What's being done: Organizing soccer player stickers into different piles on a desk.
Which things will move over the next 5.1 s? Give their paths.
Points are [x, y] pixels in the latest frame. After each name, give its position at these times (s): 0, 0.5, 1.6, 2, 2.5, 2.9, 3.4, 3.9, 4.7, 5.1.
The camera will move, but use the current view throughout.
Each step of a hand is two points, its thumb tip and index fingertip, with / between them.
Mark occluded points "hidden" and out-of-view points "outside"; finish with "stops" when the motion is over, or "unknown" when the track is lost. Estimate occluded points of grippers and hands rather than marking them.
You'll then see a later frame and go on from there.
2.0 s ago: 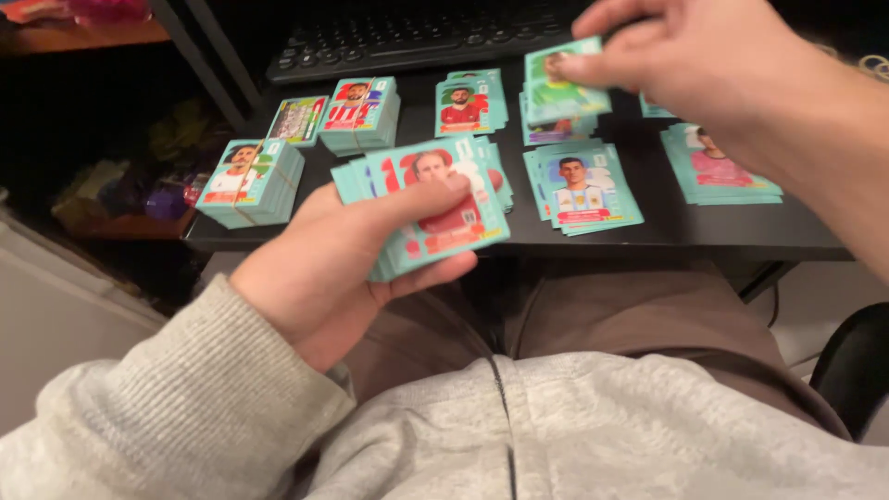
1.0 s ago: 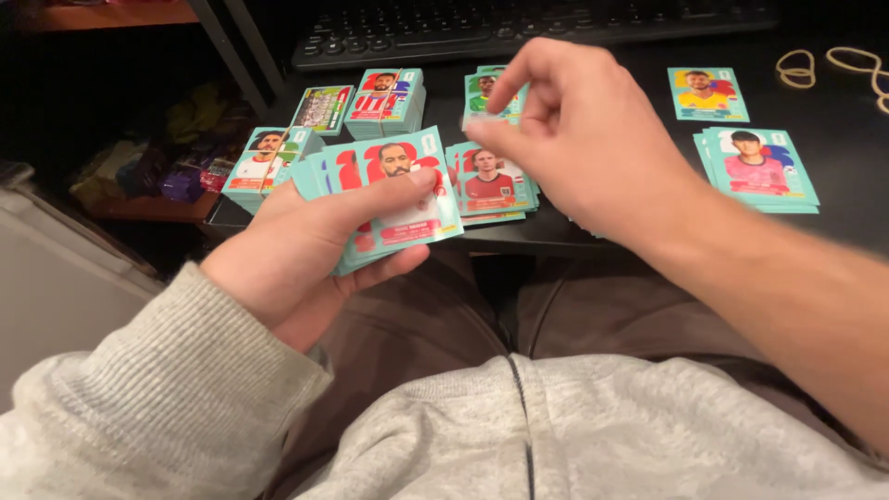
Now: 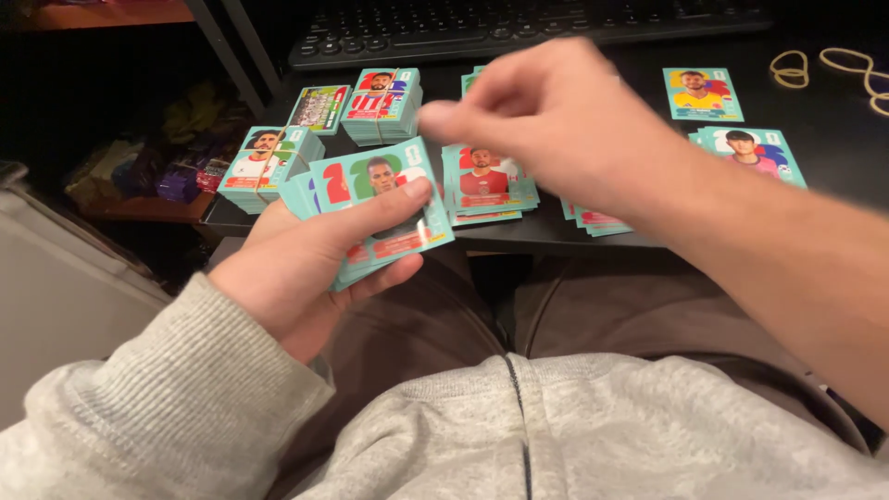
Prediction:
handful of teal stickers: [372, 212] [368, 192] [366, 192] [403, 200] [436, 200] [452, 207] [450, 222] [450, 217] [469, 215] [422, 224]
dark gray jersey sticker: [393, 200] [488, 101] hidden hidden hidden hidden hidden hidden hidden hidden
red and white jersey sticker: hidden [395, 172] [490, 176] [490, 176] hidden hidden hidden hidden hidden hidden
white jersey sticker with green and red backdrop: hidden [328, 167] [494, 98] stops
yellow-green goalkeeper sticker: hidden hidden [398, 174] [610, 123] [613, 192] hidden hidden hidden hidden hidden
Argentina striped jersey sticker: hidden hidden [334, 167] [433, 186] [549, 152] [608, 189] [608, 189] [608, 189] hidden hidden
Germany white jersey sticker: hidden hidden hidden hidden [474, 185] [503, 192] [585, 113] [596, 104] hidden hidden
France navy jersey sticker: hidden hidden hidden [366, 179] [402, 180] [425, 184] [471, 212] [485, 208] [622, 197] [622, 197]
Austria red jersey sticker: hidden hidden hidden hidden hidden hidden hidden hidden [504, 203] [479, 194]
Argentina bearded player sticker: hidden hidden hidden hidden hidden hidden hidden hidden [442, 184] [413, 194]
left hand: [411, 193]/[415, 187] [410, 172]/[413, 164] [411, 173]/[410, 170] [441, 186]/[447, 184] [487, 187]/[483, 178] [503, 204]/[513, 182] [485, 200]/[512, 184] [486, 198]/[505, 196] [515, 203]/[519, 198] [460, 199]/[485, 194]
right hand: [438, 121]/[460, 156] [469, 44]/[486, 62] [421, 63]/[445, 106] [627, 97]/[621, 81] [560, 134]/[565, 148] [493, 170]/[525, 201] [576, 92]/[589, 84] [588, 116]/[597, 93] [535, 155]/[549, 175] [494, 161]/[519, 196]

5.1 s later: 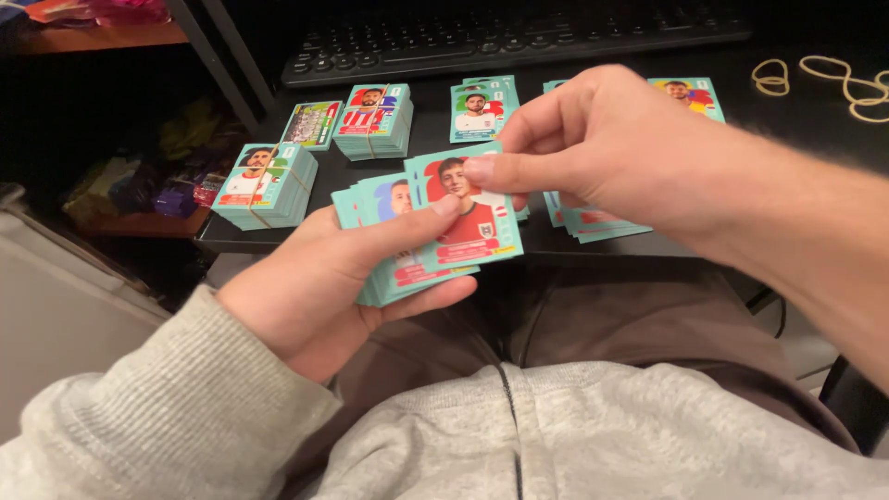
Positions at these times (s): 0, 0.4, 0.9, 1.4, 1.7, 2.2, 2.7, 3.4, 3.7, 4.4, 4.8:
handful of teal stickers: [410, 236] [373, 231] [387, 214] [458, 212] [461, 219] [458, 216] [403, 236] [390, 215] [415, 218] [455, 226] [388, 213]
Austria red jersey sticker: [465, 206] [487, 148] hidden hidden hidden hidden hidden hidden hidden hidden hidden
yellow jersey goalkeeper sticker: hidden [395, 216] [452, 195] [605, 202] [605, 202] hidden hidden hidden hidden hidden hidden
Argentina bearded player sticker: [396, 208] [330, 219] [383, 200] [515, 205] [585, 142] [602, 208] stops
red jersey player sticker: hidden hidden hidden [441, 205] [478, 213] [501, 201] [526, 163] [484, 189] [484, 189] hidden hidden
black jersey goalkeeper sticker: hidden hidden hidden hidden hidden hidden [453, 218] [509, 110] [743, 74] [731, 124] [716, 181]
green patterned goalkeeper sticker: hidden hidden hidden hidden hidden [431, 195] [385, 230] [402, 210] [439, 209] [548, 183] [482, 183]
Spain red jersey sticker: hidden hidden hidden hidden hidden hidden hidden hidden hidden [473, 222] [415, 205]
left hand: [446, 211]/[472, 205] [391, 215]/[408, 196] [416, 190]/[435, 181] [496, 203]/[508, 207] [502, 199]/[529, 196] [513, 212]/[518, 197] [425, 225]/[442, 219] [422, 188]/[455, 182] [453, 202]/[462, 194] [485, 204]/[503, 209] [423, 193]/[436, 197]
right hand: [480, 173]/[505, 207] [518, 124]/[523, 127] [462, 182]/[492, 208] [591, 161]/[605, 147] [585, 135]/[597, 140] [511, 176]/[533, 199] [535, 142]/[525, 131] [530, 140]/[543, 158] [771, 75]/[738, 68] [575, 170]/[569, 184] [488, 176]/[481, 140]

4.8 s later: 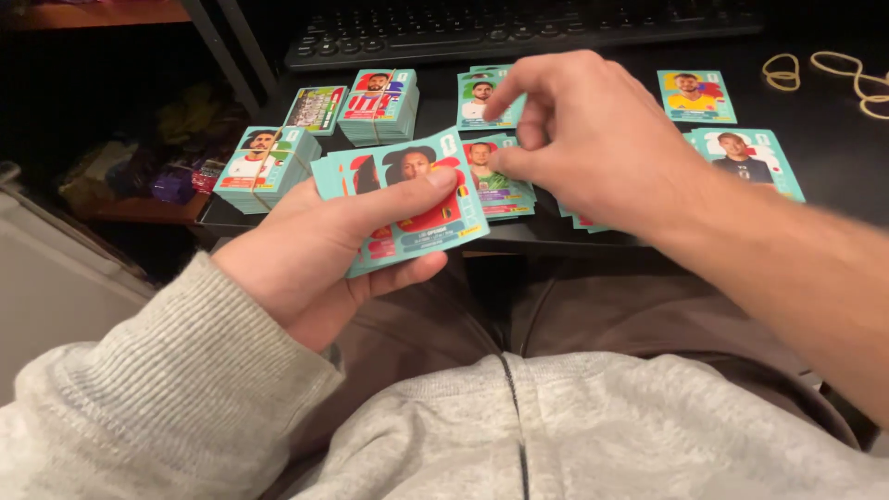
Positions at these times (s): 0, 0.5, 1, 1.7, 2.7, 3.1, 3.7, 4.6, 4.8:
handful of teal stickers: [400, 201] [430, 214] [463, 192] [430, 181] [457, 178] [403, 192] [377, 205] [397, 189] [390, 181]
Spain red jersey sticker: [428, 194] [574, 164] [574, 107] hidden hidden hidden hidden hidden hidden
Spain long-haired player sticker: [361, 178] [444, 206] [488, 184] [570, 104] stops
goalkeeper sticker with yellow backdrop: hidden hidden hidden [464, 170] hidden hidden [691, 93] hidden hidden
orange jersey sticker: hidden hidden hidden [396, 181] [496, 172] [561, 105] [533, 132] [486, 177] [486, 177]
bearded goalkeeper sticker with yellow backdrop: hidden hidden hidden hidden hidden [434, 181] [467, 164] hidden hidden
Senegal green jersey sticker: hidden hidden hidden hidden hidden hidden [398, 194] [543, 92] [507, 83]
left hand: [438, 182]/[449, 187] [470, 195]/[493, 189] [492, 180]/[505, 185] [466, 164]/[474, 164] [521, 171]/[518, 163] [451, 176]/[455, 173] [401, 182]/[419, 178] [437, 176]/[443, 169] [428, 173]/[435, 161]
right hand: [502, 167]/[495, 130] [581, 140]/[575, 163] [574, 98]/[592, 72] [543, 24]/[556, 77] [542, 107]/[567, 148] [585, 88]/[581, 73] [483, 150]/[488, 166] [557, 81]/[574, 79] [511, 78]/[526, 47]

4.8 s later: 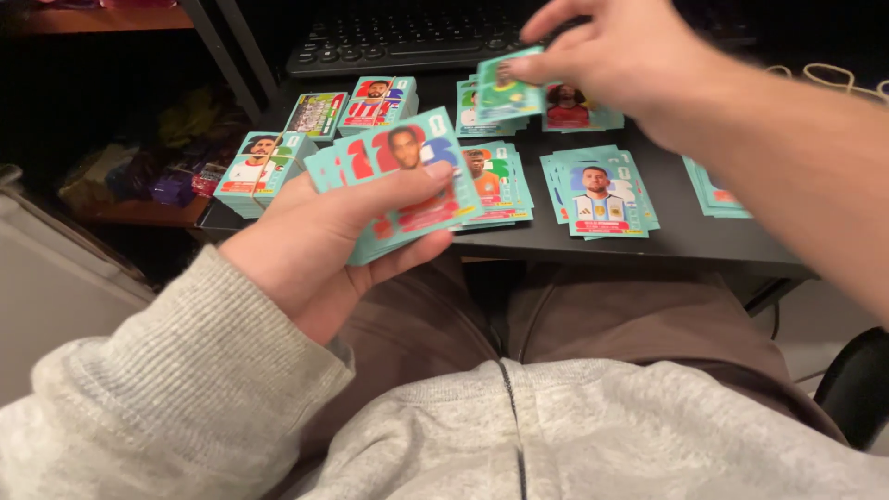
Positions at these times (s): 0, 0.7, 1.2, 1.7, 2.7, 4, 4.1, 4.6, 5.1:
handful of teal stickers: [393, 183] [375, 193] [375, 203] [423, 197] [448, 213] [436, 212] [424, 215] [399, 191] [421, 180]
Spain long-haired player sticker: [569, 107] hidden hidden hidden [567, 105] [583, 82] [574, 71] [543, 115] [505, 172]
Senegal green jersey sticker: [510, 86] [485, 95] stops
Netherlands orange jersey sticker: [421, 174] [485, 142] hidden hidden hidden hidden hidden hidden hidden
Croatia checkered jersey sticker: hidden [399, 186] [476, 133] [497, 170] hidden hidden hidden hidden hidden
Jordan white jersey sticker: hidden hidden [389, 195] [537, 105] [523, 183] [499, 178] [486, 184] [455, 162] [571, 102]
Austria red jersey player sticker: hidden hidden hidden [443, 186] [455, 199] [436, 198] [424, 201] [392, 180] [445, 171]
left hand: [432, 175]/[438, 164] [411, 182]/[417, 172] [406, 189]/[428, 173] [452, 184]/[473, 172] [497, 192]/[514, 197] [474, 191]/[488, 197] [459, 197]/[475, 204] [431, 173]/[447, 172] [456, 162]/[461, 161]
right hand: [513, 81]/[528, 51] [496, 123]/[497, 82] [479, 118]/[483, 116] [549, 93]/[557, 92] [575, 130]/[598, 78] [603, 71]/[613, 58] [592, 59]/[604, 48] [479, 79]/[515, 150] [563, 46]/[577, 52]

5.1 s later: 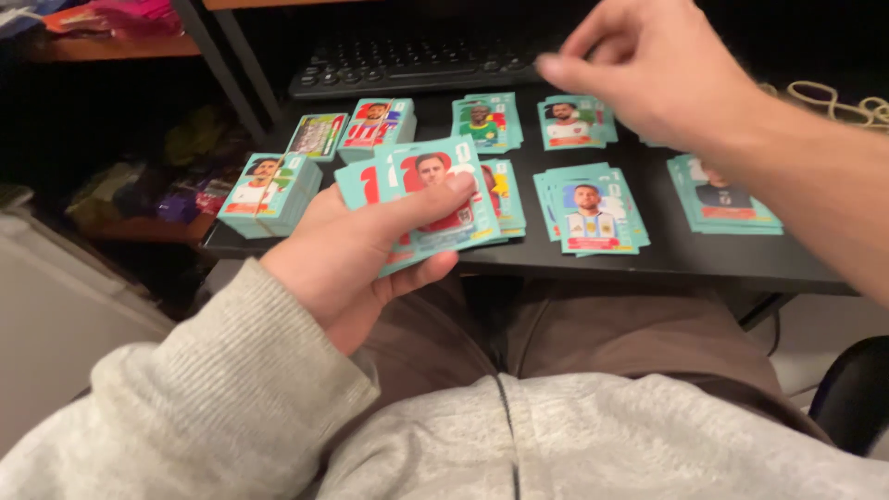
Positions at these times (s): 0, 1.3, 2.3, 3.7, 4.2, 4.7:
handful of teal stickers: [421, 203] [475, 219] [418, 209] [387, 200] [431, 214] [438, 215]
Argentina young player sticker: hidden [536, 206] [602, 207] stops
red jersey short-haired player sticker: hidden [464, 212] [472, 197] [491, 196] stops
pink jersey sticker: hidden hidden hidden [402, 186] [511, 191] [549, 199]
left hand: [455, 186]/[461, 184] [520, 213]/[528, 200] [474, 197]/[472, 190] [414, 183]/[408, 175] [472, 194]/[487, 193] [490, 202]/[493, 197]
right hand: [558, 72]/[572, 76] [620, 120]/[614, 154] [491, 170]/[513, 200] [445, 80]/[472, 116] [534, 173]/[530, 191] [570, 190]/[580, 216]

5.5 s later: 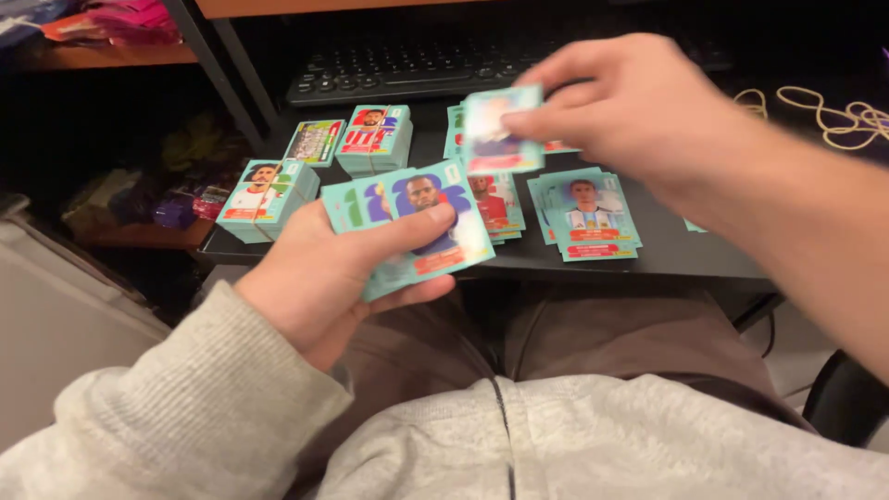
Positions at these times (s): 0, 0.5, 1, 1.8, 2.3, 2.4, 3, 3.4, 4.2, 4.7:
handful of teal stickers: [408, 228] [379, 238] [384, 236] [385, 231] [401, 227] [420, 229] [455, 219] [447, 228] [402, 227] [409, 204]
navy jersey sticker: [503, 131] [496, 163] [490, 193] [491, 188] [524, 149] [572, 157] hidden hidden hidden hidden
blue jersey sticker: [439, 219] [477, 153] [437, 221] [434, 217] [446, 216] [463, 218] [593, 205] hidden hidden hidden
white jersey blond player sticker: hidden [395, 231] [372, 229] [368, 226] [381, 225] [400, 225] [484, 214] [589, 203] [591, 207] [592, 210]
orange jersey sticker with green and orange backdrop: hidden hidden hidden hidden hidden hidden hidden [472, 219] [485, 207] [493, 199]
gray jersey goalkeeper sticker: hidden hidden hidden hidden hidden hidden hidden [414, 207] [451, 207] [484, 127]
left hand: [437, 218]/[439, 211] [410, 220]/[425, 203] [414, 225]/[418, 223] [409, 220]/[413, 215] [421, 219]/[430, 217] [441, 220]/[450, 218] [491, 212]/[494, 206] [474, 217]/[483, 213] [429, 211]/[438, 208] [420, 184]/[437, 182]
right hand: [521, 131]/[517, 107] [483, 139]/[489, 142] [482, 184]/[516, 161] [486, 191]/[519, 172] [532, 133]/[540, 110] [584, 139]/[585, 118] [564, 177]/[576, 161] [590, 195]/[585, 162] [445, 187]/[473, 208] [480, 95]/[498, 91]

